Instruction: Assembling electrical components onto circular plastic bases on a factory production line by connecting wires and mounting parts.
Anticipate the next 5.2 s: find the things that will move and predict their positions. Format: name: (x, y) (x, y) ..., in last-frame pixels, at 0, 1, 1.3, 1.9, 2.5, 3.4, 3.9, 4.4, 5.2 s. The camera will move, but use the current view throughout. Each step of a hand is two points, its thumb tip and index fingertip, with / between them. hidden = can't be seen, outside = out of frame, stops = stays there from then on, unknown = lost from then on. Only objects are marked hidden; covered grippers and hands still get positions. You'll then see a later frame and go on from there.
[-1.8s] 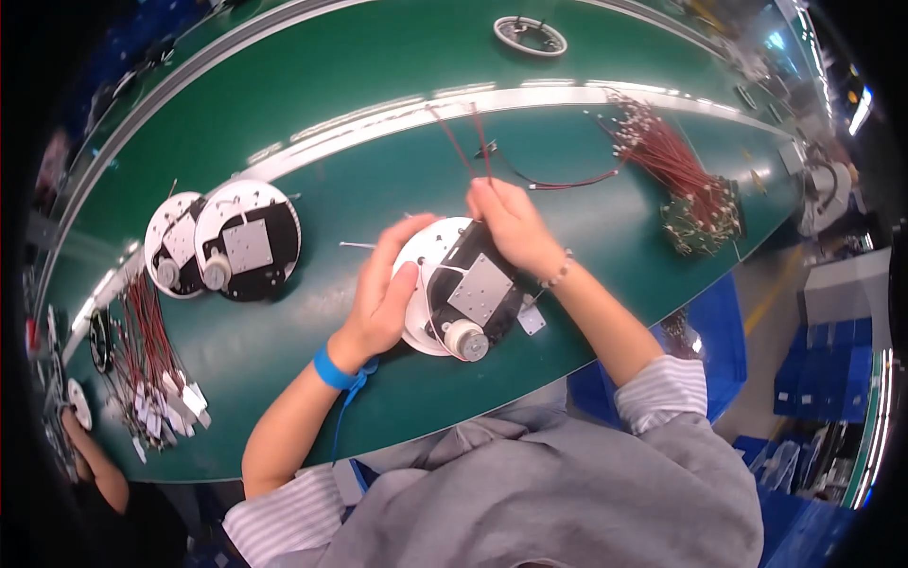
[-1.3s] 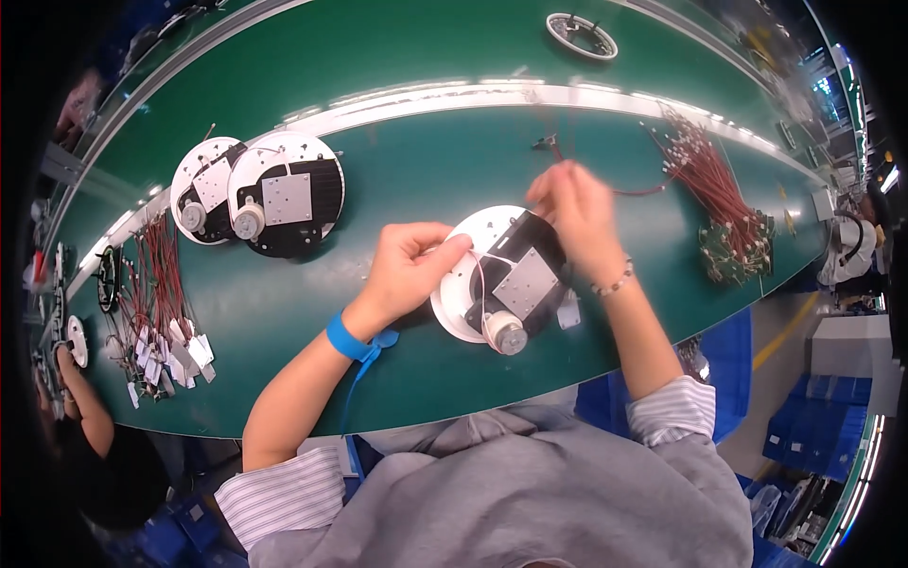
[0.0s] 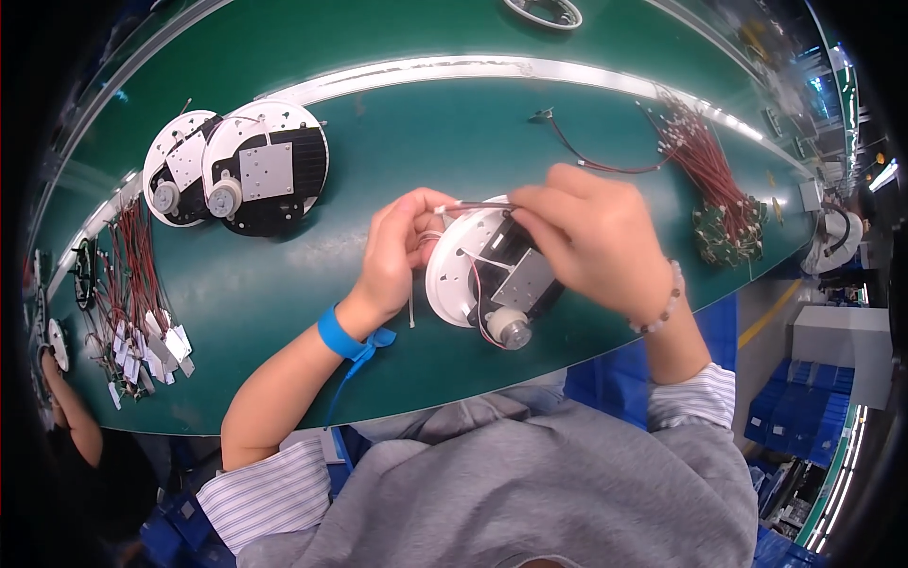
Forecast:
white round base with black module and motor: (490, 267) (499, 264) (501, 262) (503, 257) (507, 253) (511, 256) (511, 258) (511, 256) (502, 256)
pair of red wires with small boards: (508, 207) (514, 295) (494, 309) (494, 294) (508, 305) (506, 267) (496, 271) (495, 269) (478, 278)
left hand: (411, 191)/(456, 216) (469, 214)/(476, 241) (468, 216)/(477, 240) (445, 220)/(472, 248) (450, 242)/(467, 262) (454, 246)/(466, 259) (457, 247)/(476, 258) stops
right hand: (533, 216)/(525, 204) (509, 270)/(511, 265) (506, 270)/(514, 274) (495, 263)/(497, 258) (494, 303)/(493, 250) (528, 280)/(539, 277) (520, 273)/(526, 264) (517, 274)/(525, 269) (491, 282)/(499, 278)

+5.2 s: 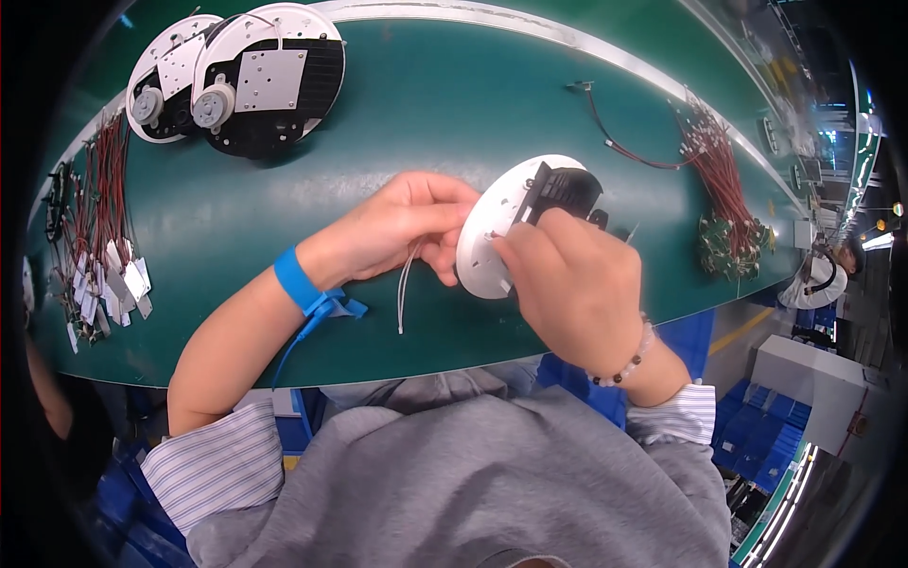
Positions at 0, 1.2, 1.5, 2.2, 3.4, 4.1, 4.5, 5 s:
white round base with black module and motor: (525, 220) (545, 190) (539, 192) (534, 201) (577, 273) hidden (47, 299) hidden
pair of red wires with small boards: (497, 239) (501, 227) (502, 225) (537, 254) (344, 208) hidden (67, 395) hidden
left hand: (469, 204)/(494, 218) (476, 207)/(493, 203) (464, 210)/(482, 196) (459, 194)/(474, 192) (546, 210)/(529, 202) unknown
right hand: (509, 246)/(521, 242) (525, 239)/(526, 225) (545, 256)/(526, 233) (544, 159)/(539, 128) (587, 152)/(574, 172) (505, 207)/(510, 214) (506, 186)/(509, 200) (510, 193)/(512, 198)

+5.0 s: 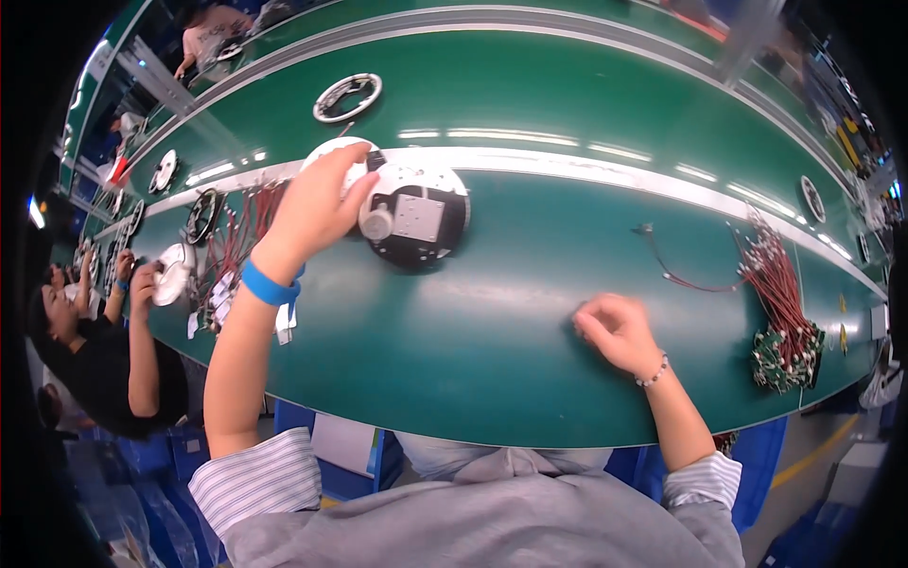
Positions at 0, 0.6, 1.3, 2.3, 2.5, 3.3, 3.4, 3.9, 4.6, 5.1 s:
white round base with black module and motor: (413, 212) (495, 368) (533, 397) (557, 356) (554, 357) (565, 363) stops
red wire with green circuit board: (717, 290) (717, 290) (717, 290) (718, 292) (726, 310) (591, 402) (614, 282) (696, 325) (704, 322) (648, 280)
red wire with white tab: hidden hidden hidden hidden hidden hidden hidden hidden (259, 252) (311, 281)
left hand: (364, 177)/(358, 152) (510, 318)/(488, 328) (558, 340)/(538, 361) (524, 280)/(538, 302) (516, 275)/(542, 295) (527, 269)/(556, 326) (557, 283)/(572, 336) (319, 219)/(299, 209) (273, 259)/(269, 264) (308, 256)/(311, 258)
right hand: (581, 318)/(582, 322) (555, 348)/(553, 359) (581, 340)/(579, 335) (745, 269)/(748, 279) (747, 268)/(747, 271) (604, 391)/(590, 365) (640, 340)/(626, 293) (742, 303)/(708, 273) (741, 306)/(698, 284) (655, 260)/(610, 260)

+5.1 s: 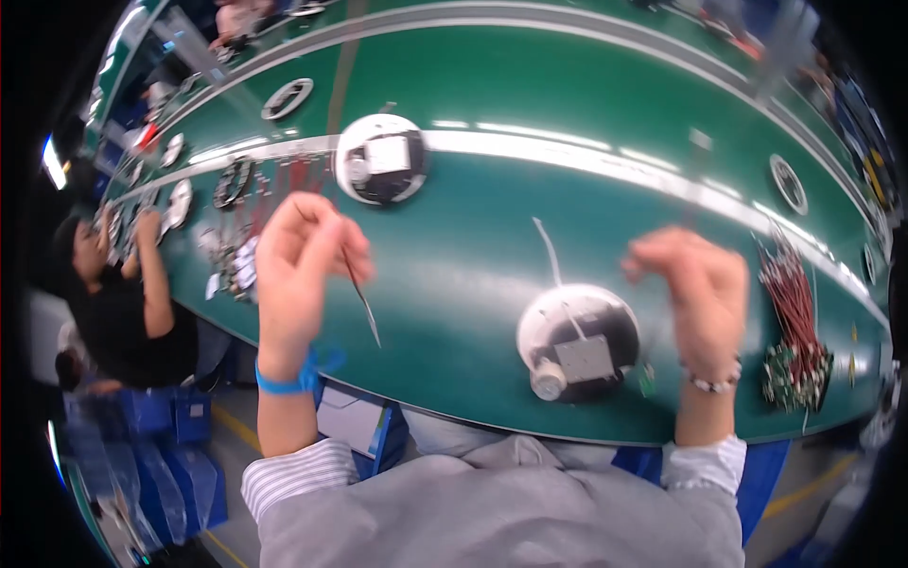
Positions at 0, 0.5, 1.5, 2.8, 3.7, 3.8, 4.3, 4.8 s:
red wire with green circuit board: (674, 270) (741, 252) (616, 338) (597, 313) (608, 316) (607, 321) (602, 319) (580, 328)
red wire with white tab: (340, 244) (697, 224) (614, 336) (597, 335) (606, 284) (611, 290) (601, 302) (589, 307)
left hand: (340, 219)/(343, 222) (620, 308)/(615, 307) (547, 266)/(535, 304) (556, 277)/(561, 303) (548, 285)/(557, 287) (548, 285)/(556, 288) (547, 287)/(557, 288) (550, 295)/(563, 288)
right hand: (682, 251)/(639, 249) (729, 236)/(668, 202) (631, 342)/(625, 334) (601, 318)/(610, 313) (619, 284)/(638, 286) (625, 292)/(635, 291) (615, 307)/(622, 303) (607, 309)/(617, 304)

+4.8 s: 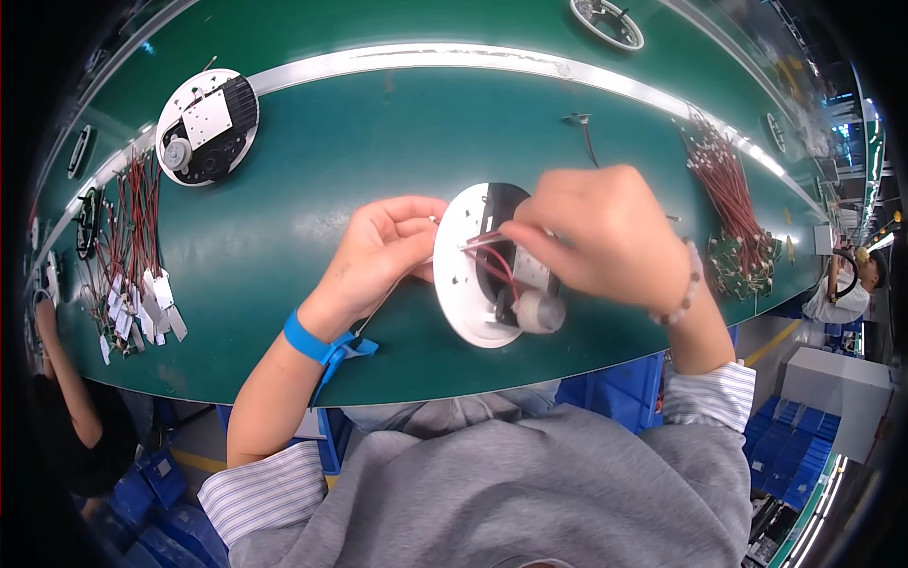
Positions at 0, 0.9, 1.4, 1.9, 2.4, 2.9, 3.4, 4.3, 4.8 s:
white round base with black module and motor: (494, 264) (481, 273) (482, 276) (494, 261) (485, 284) (510, 270) (500, 276) (66, 298) (85, 280)
red wire with green circuit board: (494, 264) hidden hidden hidden (510, 331) (372, 217) (319, 219) hidden hidden
red wire with white tab: (499, 236) (467, 257) (467, 260) (426, 245) (395, 234) (372, 226) (326, 237) hidden hidden
left hand: (443, 228)/(459, 213) (432, 224)/(439, 214) (436, 228)/(440, 218) (440, 236)/(444, 224) (444, 236)/(459, 225) (255, 206)/(261, 198) (449, 183)/(457, 173) (76, 304)/(70, 316) (84, 276)/(79, 276)
right hand: (524, 233)/(536, 225) (494, 272)/(517, 270) (490, 280)/(494, 270) (506, 280)/(487, 256) (488, 253)/(484, 224) (489, 183)/(524, 209) (485, 194)/(502, 222) (511, 211)/(509, 226) (507, 213)/(507, 226)

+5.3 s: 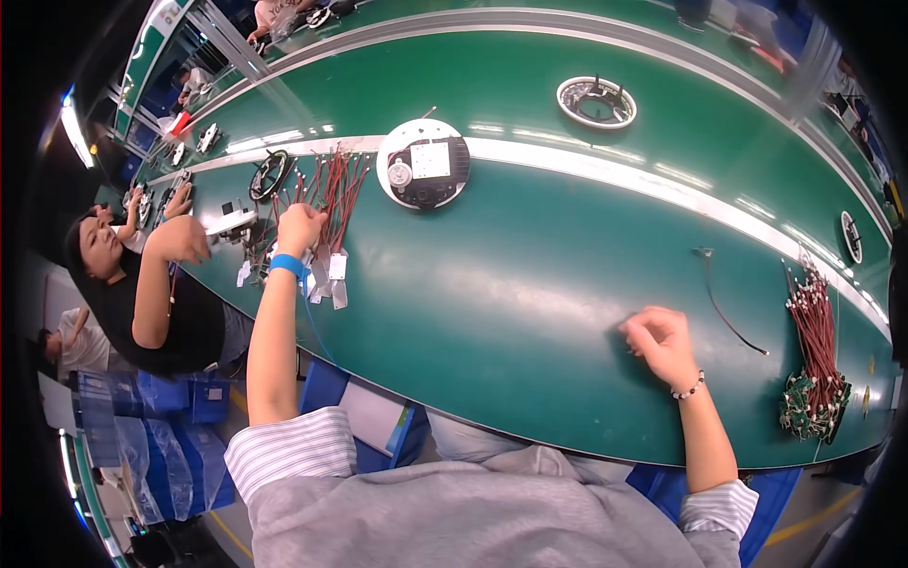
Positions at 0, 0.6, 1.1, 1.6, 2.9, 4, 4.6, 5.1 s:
red wire with white tab: hidden hidden hidden hidden (445, 259) (541, 288) (620, 304) (634, 311)
red wire with green circuit board: (718, 308) (718, 308) (718, 308) (718, 308) (723, 297) (643, 300) (635, 323) (653, 330)
left hand: (326, 217)/(314, 217) (299, 182)/(292, 170) (239, 162)/(221, 153) (247, 210)/(237, 208) (458, 187)/(482, 196) (536, 294)/(544, 293) (572, 300)/(578, 298) (374, 130)/(395, 128)
right hand: (632, 325)/(628, 333) (631, 324)/(628, 331) (630, 322)/(627, 331) (632, 323)/(628, 332) (722, 299)/(727, 297) (639, 260)/(640, 257) (640, 255)/(634, 247) (639, 259)/(618, 267)

